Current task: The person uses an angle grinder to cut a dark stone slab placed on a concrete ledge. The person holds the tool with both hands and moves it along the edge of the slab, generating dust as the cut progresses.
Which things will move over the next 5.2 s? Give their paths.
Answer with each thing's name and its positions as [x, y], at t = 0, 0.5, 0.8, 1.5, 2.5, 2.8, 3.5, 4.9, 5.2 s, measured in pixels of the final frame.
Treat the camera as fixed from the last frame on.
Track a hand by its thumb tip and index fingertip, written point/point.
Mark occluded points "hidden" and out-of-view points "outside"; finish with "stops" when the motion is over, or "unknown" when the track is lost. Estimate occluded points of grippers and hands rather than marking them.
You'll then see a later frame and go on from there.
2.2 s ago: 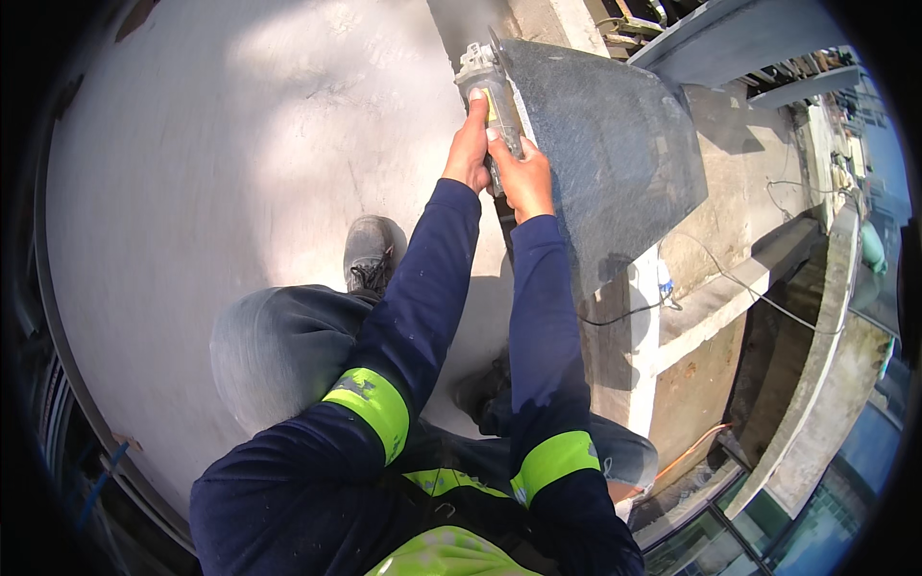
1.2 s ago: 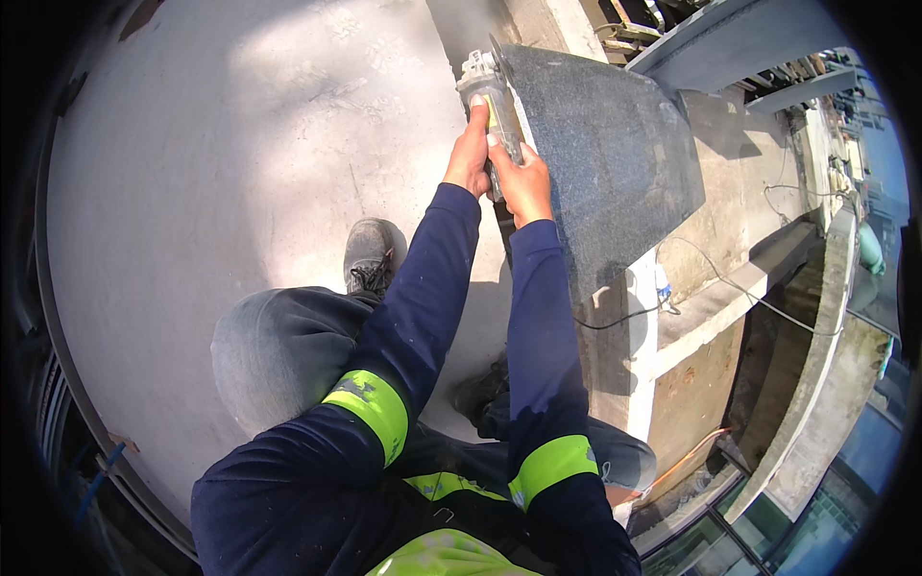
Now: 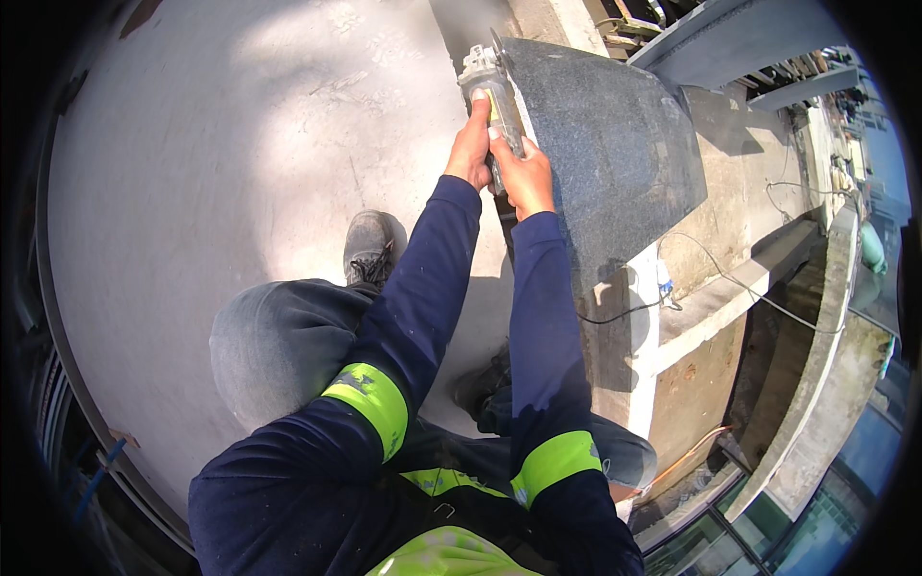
left hand: [477, 89]/[504, 110] [477, 97]/[504, 115] [478, 97]/[505, 112] [479, 97]/[505, 112] [479, 101]/[508, 115] [478, 105]/[507, 120] [480, 103]/[509, 118] [479, 109]/[508, 124] [481, 100]/[507, 118]
right hand: [492, 131]/[497, 140] [490, 143]/[499, 151] [491, 142]/[499, 149] [492, 144]/[500, 150] [493, 143]/[499, 152] [494, 148]/[498, 153] [493, 148]/[501, 156] [494, 154]/[503, 157] [493, 146]/[502, 156]

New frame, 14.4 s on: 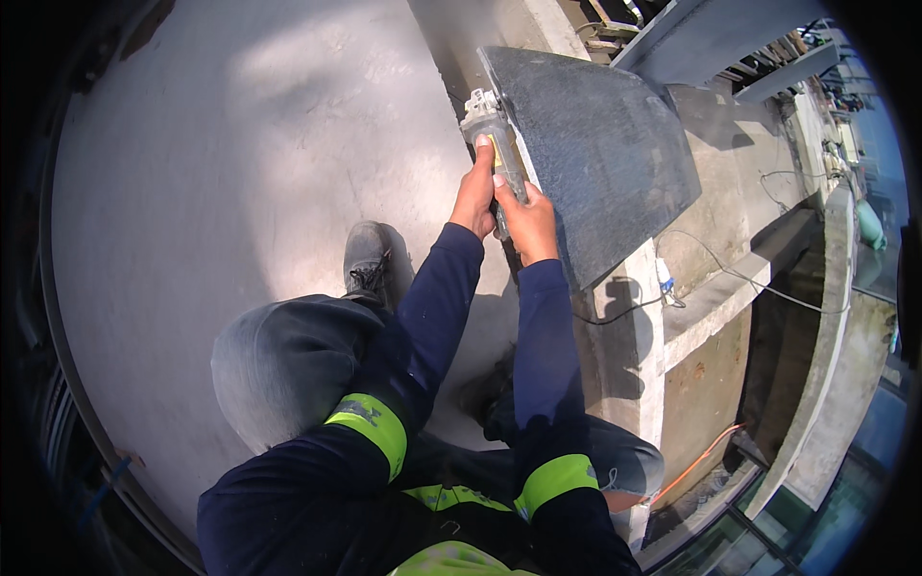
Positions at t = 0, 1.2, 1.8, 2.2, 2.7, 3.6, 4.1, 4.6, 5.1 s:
grey angle grinder: [498, 153] [502, 160] [501, 164] [502, 158] [505, 167] [505, 169] [504, 164] [501, 170] [502, 174]
right hand: [495, 179]/[499, 187] [500, 190]/[501, 197] [498, 192]/[501, 199] [498, 184]/[499, 195] [502, 196]/[506, 200] [503, 197]/[507, 201] [501, 189]/[504, 195] [498, 198]/[507, 199] [500, 199]/[510, 198]

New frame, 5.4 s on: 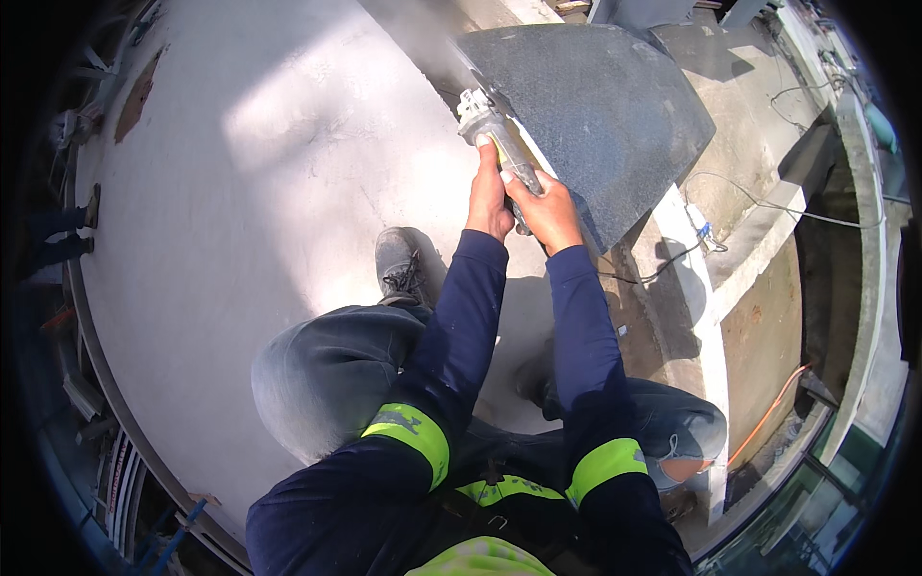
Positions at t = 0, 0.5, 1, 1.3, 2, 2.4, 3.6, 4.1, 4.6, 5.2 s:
grey angle grinder: [501, 151] [504, 152] [507, 157] [507, 157] [507, 155] [511, 164] [512, 162] [514, 167] [508, 157] [516, 167]
left hand: [477, 137]/[512, 144] [481, 136]/[516, 148] [480, 142]/[517, 150] [480, 143]/[516, 151] [483, 138]/[519, 149] [487, 146]/[525, 158] [491, 146]/[525, 157] [492, 149]/[527, 159] [485, 139]/[519, 147] [495, 151]/[530, 162]
right hand: [505, 175]/[517, 173] [507, 175]/[513, 178] [508, 182]/[523, 178] [509, 183]/[525, 180] [507, 179]/[522, 176] [514, 187]/[522, 188] [513, 187]/[522, 185] [516, 193]/[526, 191] [510, 180]/[522, 179] [518, 193]/[530, 189]

